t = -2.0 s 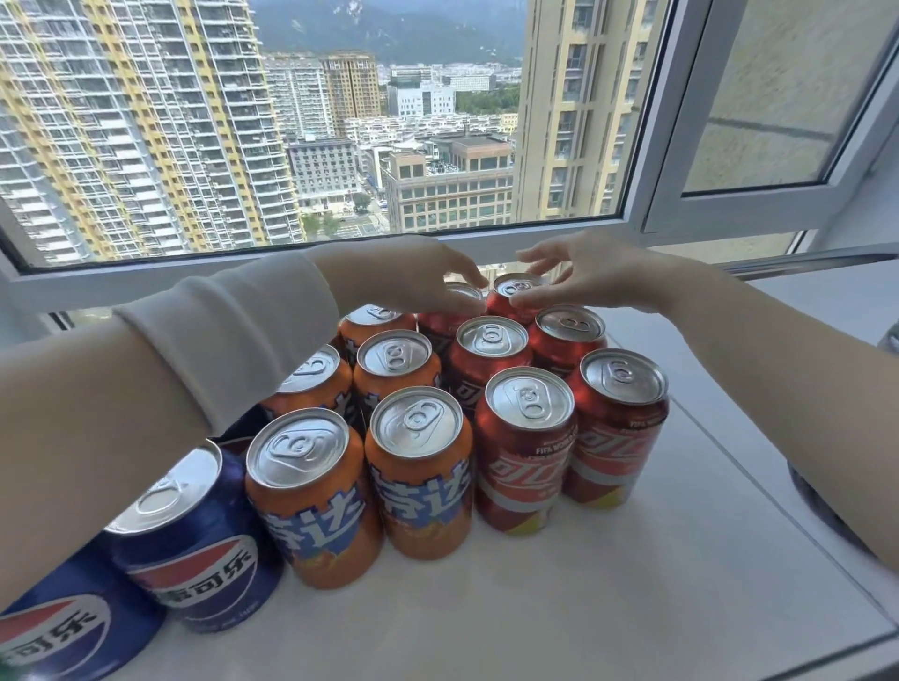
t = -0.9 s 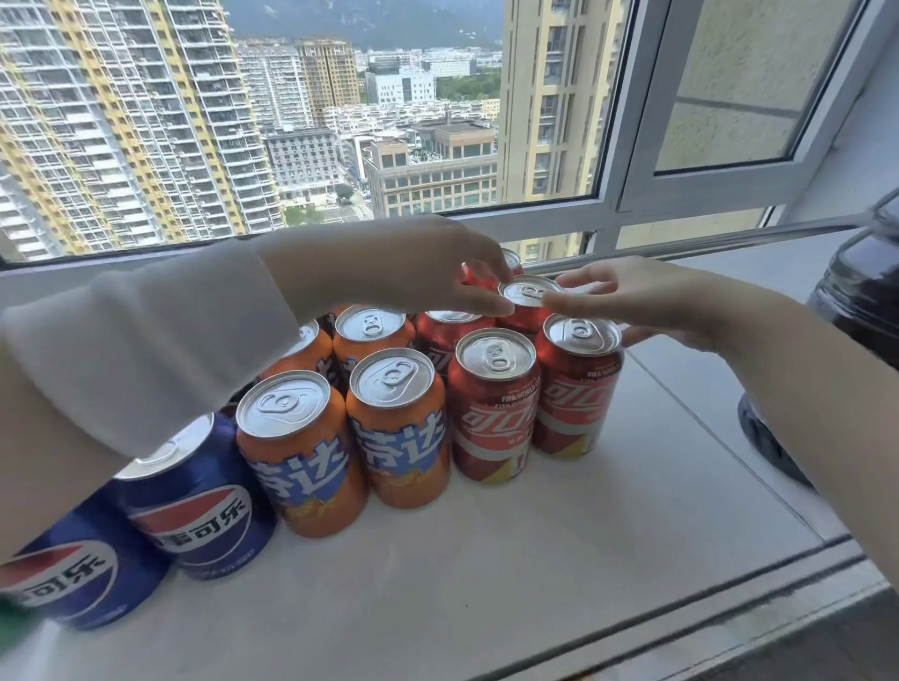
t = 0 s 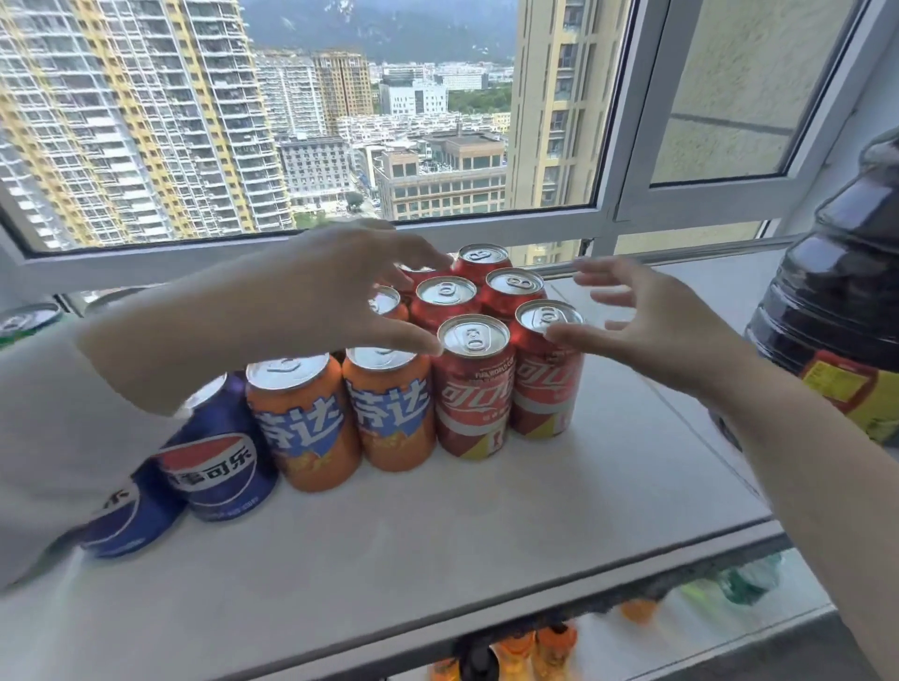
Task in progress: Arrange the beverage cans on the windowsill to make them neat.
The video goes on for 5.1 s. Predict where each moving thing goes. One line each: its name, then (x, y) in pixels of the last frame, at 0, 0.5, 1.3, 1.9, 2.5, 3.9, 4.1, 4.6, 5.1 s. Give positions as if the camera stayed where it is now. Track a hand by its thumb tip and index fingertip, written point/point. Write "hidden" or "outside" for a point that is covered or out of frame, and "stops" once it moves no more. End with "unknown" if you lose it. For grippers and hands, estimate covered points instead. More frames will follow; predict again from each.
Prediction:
left hand: (457, 357)/(476, 268) (310, 415)/(304, 332) (210, 447)/(221, 352) (233, 340)/(233, 291) (246, 301)/(252, 281) (451, 267)/(444, 244) (455, 271)/(451, 250) (398, 235)/(399, 226) outside
right hand: (546, 334)/(555, 258) (355, 388)/(350, 316) (236, 444)/(253, 370) (264, 328)/(285, 284) (265, 301)/(260, 265) (459, 265)/(478, 250) (456, 271)/(473, 251) (455, 252)/(483, 234) (157, 268)/(210, 226)

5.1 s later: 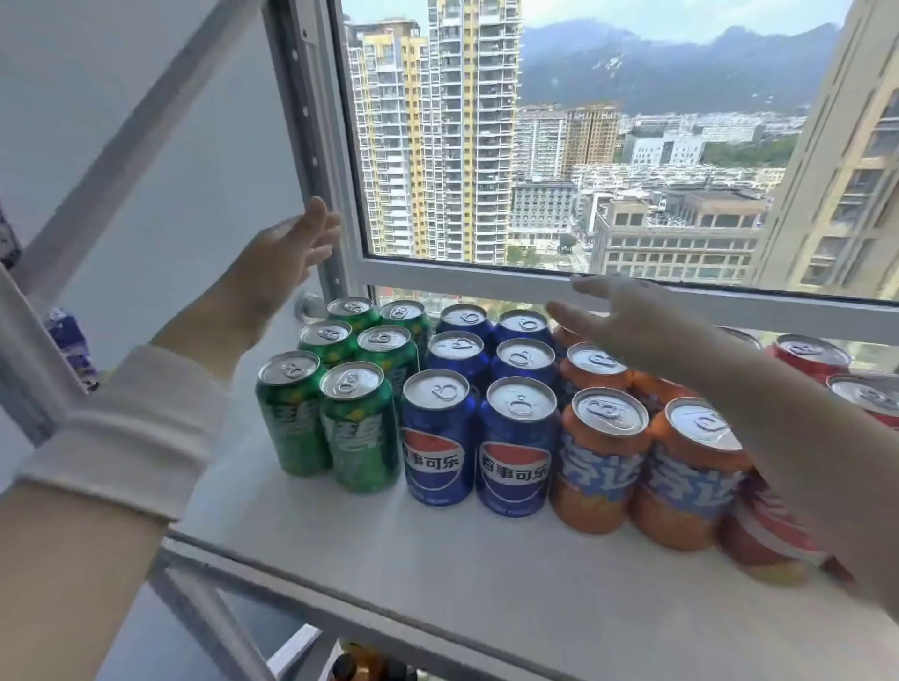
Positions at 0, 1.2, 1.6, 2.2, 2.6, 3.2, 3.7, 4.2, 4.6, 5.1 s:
green Sprite can: (296, 413) hidden hidden (316, 414) (308, 411) (316, 411) (303, 407) stops
green Sprite can: (327, 348) hidden hidden (352, 350) (336, 345) stops
right hand: (539, 304)/(562, 274) (413, 311)/(426, 297) (409, 312)/(418, 300) (405, 312)/(418, 299) (357, 357)/(373, 330) (382, 366)/(405, 331) (508, 467)/(509, 385) (512, 449)/(523, 391) (703, 486)/(690, 413) (688, 470)/(692, 421)

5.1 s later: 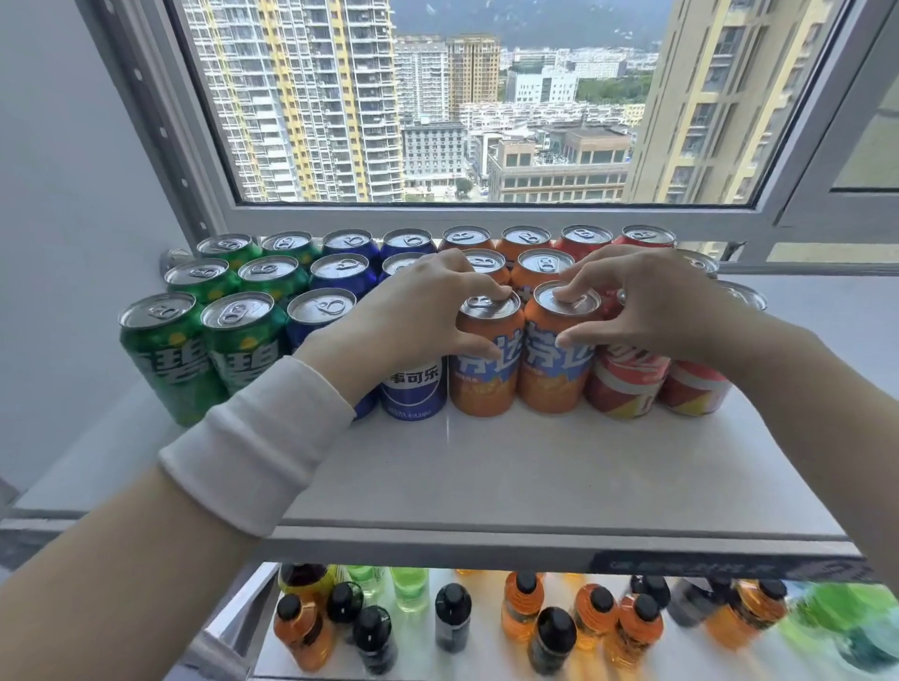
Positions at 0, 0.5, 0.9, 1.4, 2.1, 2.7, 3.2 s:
red Coca-Cola can: (702, 365) (702, 365) (702, 365) (702, 365) (702, 365) (735, 353) (745, 353)
red Coca-Cola can: (629, 365) (629, 365) (629, 365) (629, 365) (645, 346) (664, 355) (674, 355)
orange Fanta can: (558, 348) (560, 349) (560, 349) (560, 349) (561, 353) (565, 370) (565, 370)
left hand: (501, 353)/(510, 287) (524, 316)/(512, 269) (498, 282)/(491, 248) (545, 278)/(536, 239) (589, 348)/(589, 275) (679, 349)/(678, 280) (673, 348)/(676, 279)
right hand: (552, 340)/(553, 301) (555, 300)/(550, 261) (528, 282)/(531, 239) (546, 287)/(541, 235) (626, 336)/(615, 287) (724, 324)/(711, 285) (716, 320)/(714, 287)

